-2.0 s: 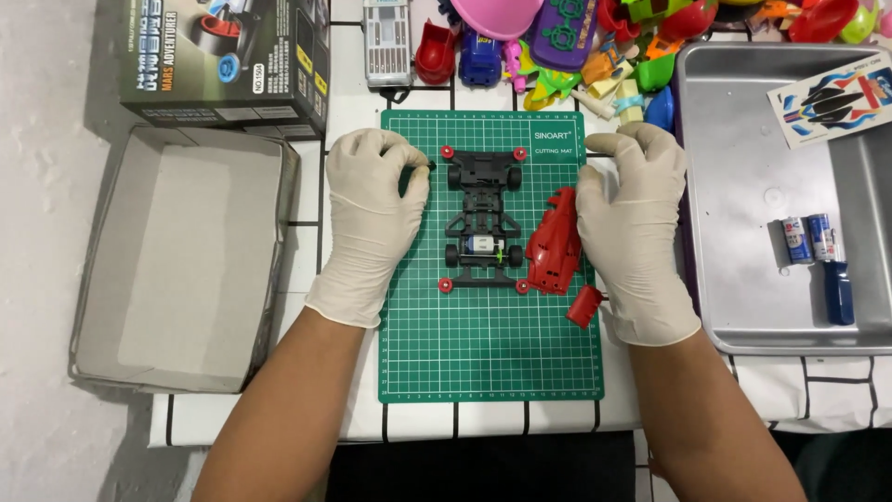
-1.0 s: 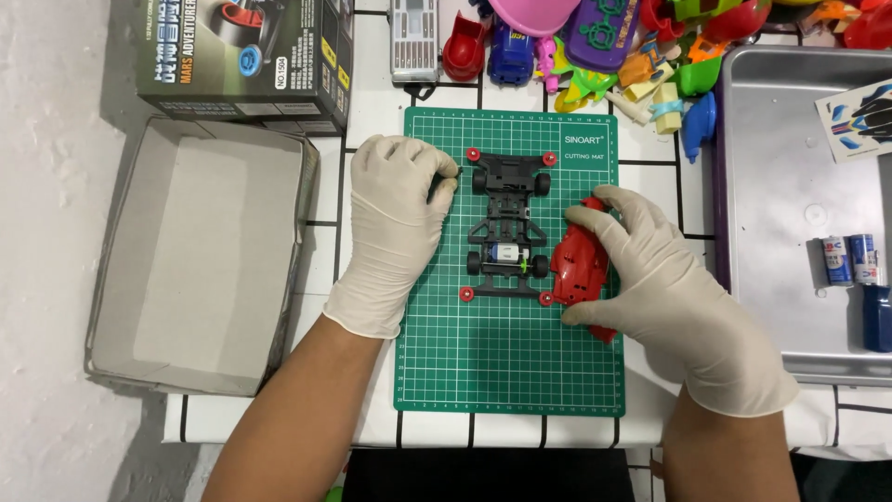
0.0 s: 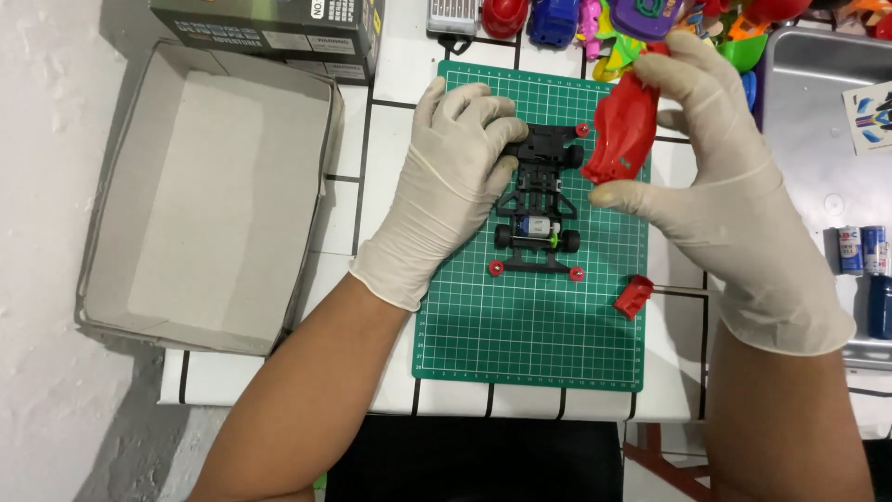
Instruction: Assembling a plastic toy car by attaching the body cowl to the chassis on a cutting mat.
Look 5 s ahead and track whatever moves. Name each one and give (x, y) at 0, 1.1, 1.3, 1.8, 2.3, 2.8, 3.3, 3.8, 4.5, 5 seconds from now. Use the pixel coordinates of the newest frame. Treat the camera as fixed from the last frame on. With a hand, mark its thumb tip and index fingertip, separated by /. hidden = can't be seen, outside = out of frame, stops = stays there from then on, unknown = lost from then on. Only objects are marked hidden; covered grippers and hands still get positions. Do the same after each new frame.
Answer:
red toy car body shell: (624, 123) (550, 193) (544, 196) stops
left hand: (514, 156)/(526, 132) (520, 152)/(526, 120) (518, 155)/(525, 121) (512, 155)/(525, 121) (511, 157)/(526, 123) (512, 154)/(527, 130) (508, 155)/(525, 129) (513, 152)/(525, 131) (514, 151)/(529, 129) (527, 155)/(529, 97)
right hand: (597, 196)/(637, 67) (538, 263)/(547, 133) (540, 265)/(542, 137) (553, 264)/(544, 159) (544, 263)/(546, 170) (540, 274)/(536, 171) (538, 266)/(536, 168) (539, 256)/(536, 164) (543, 262)/(539, 160) (540, 268)/(537, 144)

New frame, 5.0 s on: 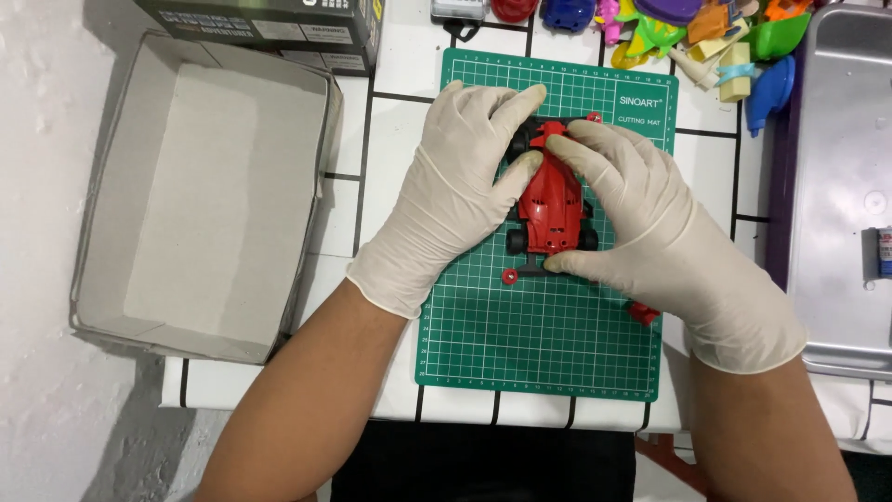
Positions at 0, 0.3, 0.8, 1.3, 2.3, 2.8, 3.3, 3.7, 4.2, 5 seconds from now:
red toy car body shell: (552, 197) (551, 192) (552, 173) (549, 169) (534, 175) (532, 174) (534, 171) (532, 165) (527, 164) (523, 159)
black toy car chassis: (544, 198) (544, 195) (544, 168) (530, 157) (505, 149) (504, 152) (520, 161) stops
left hand: (536, 152)/(540, 88) (533, 149)/(541, 81) (534, 142)/(498, 45) (538, 145)/(539, 82) (520, 138)/(525, 63) (514, 138)/(526, 69) (513, 135)/(526, 83) (511, 127)/(526, 76) (518, 135)/(512, 82) (510, 131)/(514, 88)
right hand: (549, 271)/(548, 140) (547, 267)/(551, 133) (539, 228)/(563, 114) (528, 215)/(563, 124) (524, 238)/(544, 143) (526, 233)/(545, 145) (526, 228)/(548, 140) (523, 229)/(549, 129) (534, 232)/(542, 131) (532, 224)/(538, 130)

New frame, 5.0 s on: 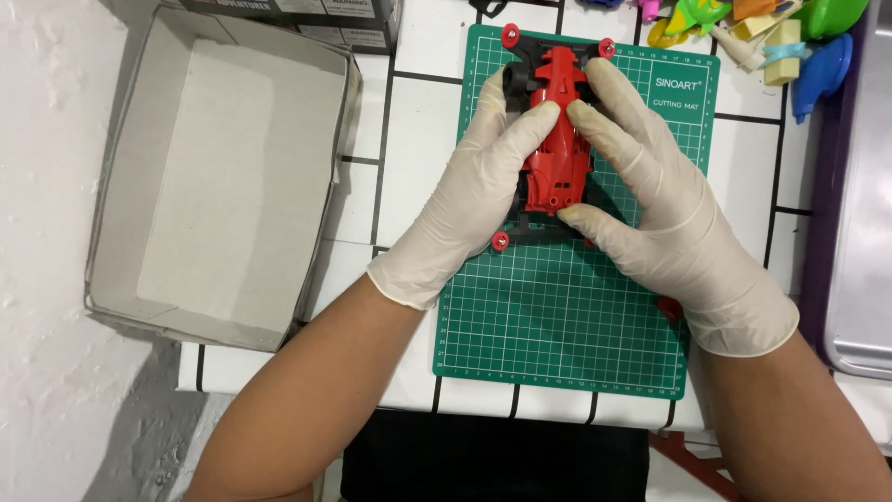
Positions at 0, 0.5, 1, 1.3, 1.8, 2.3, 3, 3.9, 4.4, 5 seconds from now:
red toy car body shell: (557, 139) (553, 127) (552, 124) (549, 116) (552, 114) (552, 136) (863, 27) (743, 145) (574, 134) (565, 131)
black toy car chassis: (551, 142) (547, 137) (548, 132) (544, 126) (547, 123) (545, 130) (602, 186) (589, 225) stops
small red spoiler piece: (669, 307) (669, 307) (669, 307) (669, 307) (669, 307) (669, 307) (669, 307) (669, 307) (678, 298) (734, 172)
left hand: (545, 109)/(547, 62) (569, 134)/(543, 58) (577, 143)/(550, 55) (570, 133)/(546, 47) (578, 134)/(547, 50) (515, 84)/(535, 37) (598, 161)/(585, 84) (643, 170)/(620, 61) (594, 139)/(596, 96) (582, 136)/(582, 113)
right hand: (564, 209)/(577, 107) (561, 202)/(571, 106) (560, 199)/(573, 103) (555, 191)/(573, 101) (547, 209)/(576, 101) (536, 211)/(566, 111) (741, 132)/outside (649, 213)/(805, 76) (669, 353)/(711, 271) (681, 234)/(784, 127)

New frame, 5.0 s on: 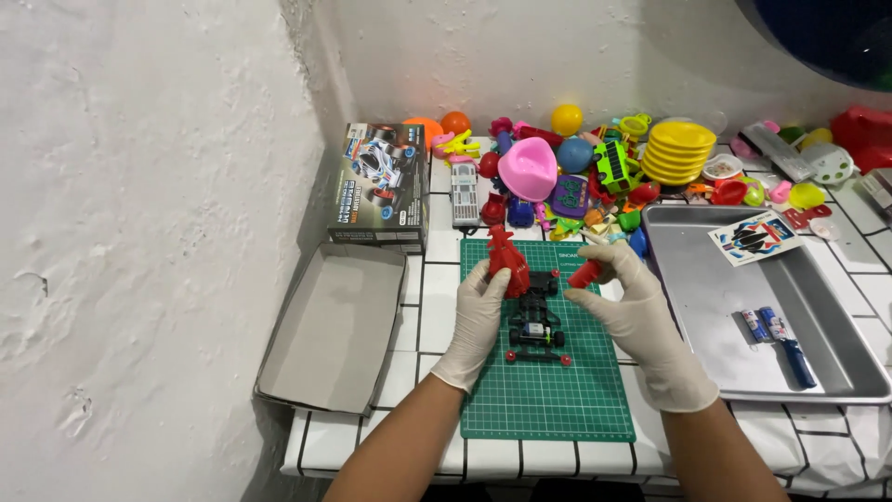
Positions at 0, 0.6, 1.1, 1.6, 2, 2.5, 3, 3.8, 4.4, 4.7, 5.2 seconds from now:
red toy car body shell: (507, 265) (525, 235) (527, 252) (528, 248) (522, 246) (519, 245) (521, 245) (514, 238) (525, 244) (529, 247) (538, 249)
small red spoiler piece: (584, 275) (565, 255) (566, 255) (557, 263) (540, 259) (534, 264) (550, 263) (549, 266) (550, 267) (551, 267) (551, 275)
left hand: (514, 265)/(513, 258) (534, 232)/(533, 226) (533, 246)/(531, 240) (531, 249)/(530, 240) (522, 246)/(523, 235) (523, 244)/(521, 232) (526, 247)/(521, 235) (532, 245)/(514, 228) (543, 253)/(532, 239) (545, 259)/(536, 244) (546, 262)/(537, 237)
right hand: (560, 294)/(576, 250) (546, 267)/(566, 225) (547, 267)/(564, 237) (557, 265)/(559, 233) (551, 264)/(546, 251) (542, 268)/(542, 261) (537, 273)/(555, 237) (549, 263)/(554, 256) (548, 264)/(556, 262) (549, 264)/(558, 262) (546, 278)/(550, 243)

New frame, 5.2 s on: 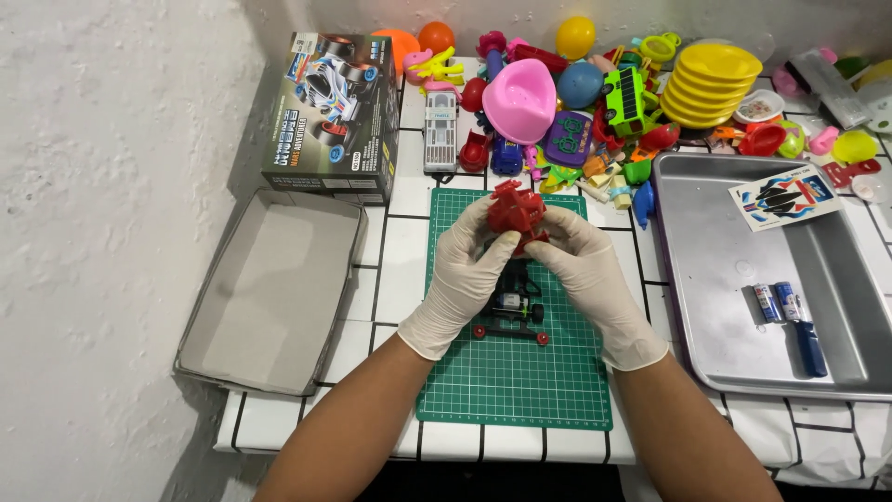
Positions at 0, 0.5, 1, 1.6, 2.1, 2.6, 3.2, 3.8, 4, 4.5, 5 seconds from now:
red toy car body shell: (516, 212) (528, 207) (529, 214) (531, 215) (533, 218) (525, 204) (504, 185) (521, 226) (524, 222) (518, 223) (522, 235)
small red spoiler piece: (532, 240) (538, 235) (536, 234) (535, 234) (535, 235) (526, 234) (518, 226) (519, 262) (519, 257) (535, 249) (533, 260)
left hand: (523, 231)/(513, 198) (534, 239)/(516, 182) (526, 243)/(517, 210) (516, 237)/(514, 210) (518, 240)/(515, 215) (520, 237)/(514, 205) (517, 225)/(479, 168) (523, 231)/(529, 191) (516, 230)/(525, 199) (526, 234)/(502, 180) (517, 238)/(498, 187)
right hand: (524, 248)/(532, 203) (530, 241)/(542, 204) (528, 240)/(539, 200) (523, 242)/(537, 210) (518, 241)/(533, 217) (516, 241)/(530, 217) (511, 247)/(544, 185) (511, 251)/(529, 197) (518, 241)/(539, 193) (512, 252)/(528, 211) (502, 270)/(524, 202)

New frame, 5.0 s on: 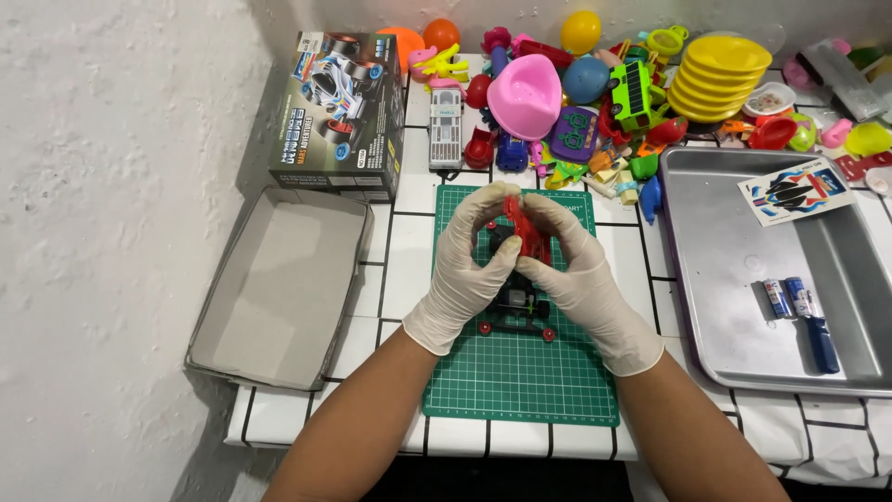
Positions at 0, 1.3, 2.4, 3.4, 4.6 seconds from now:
red toy car body shell: (527, 230) (565, 215) (540, 216) (530, 223) (528, 223)
black toy car chassis: (517, 290) (526, 234) (506, 222) (510, 217) (509, 233)
small red spoiler piece: (538, 255) (568, 259) (563, 247) (548, 253) (545, 254)
left hand: (521, 233)/(502, 182) (513, 235)/(509, 220) (505, 210)/(512, 191) (512, 219)/(515, 183) (520, 226)/(516, 185)
right hand: (507, 265)/(529, 197) (551, 224)/(553, 189) (522, 248)/(545, 189) (505, 254)/(537, 201) (506, 250)/(536, 200)

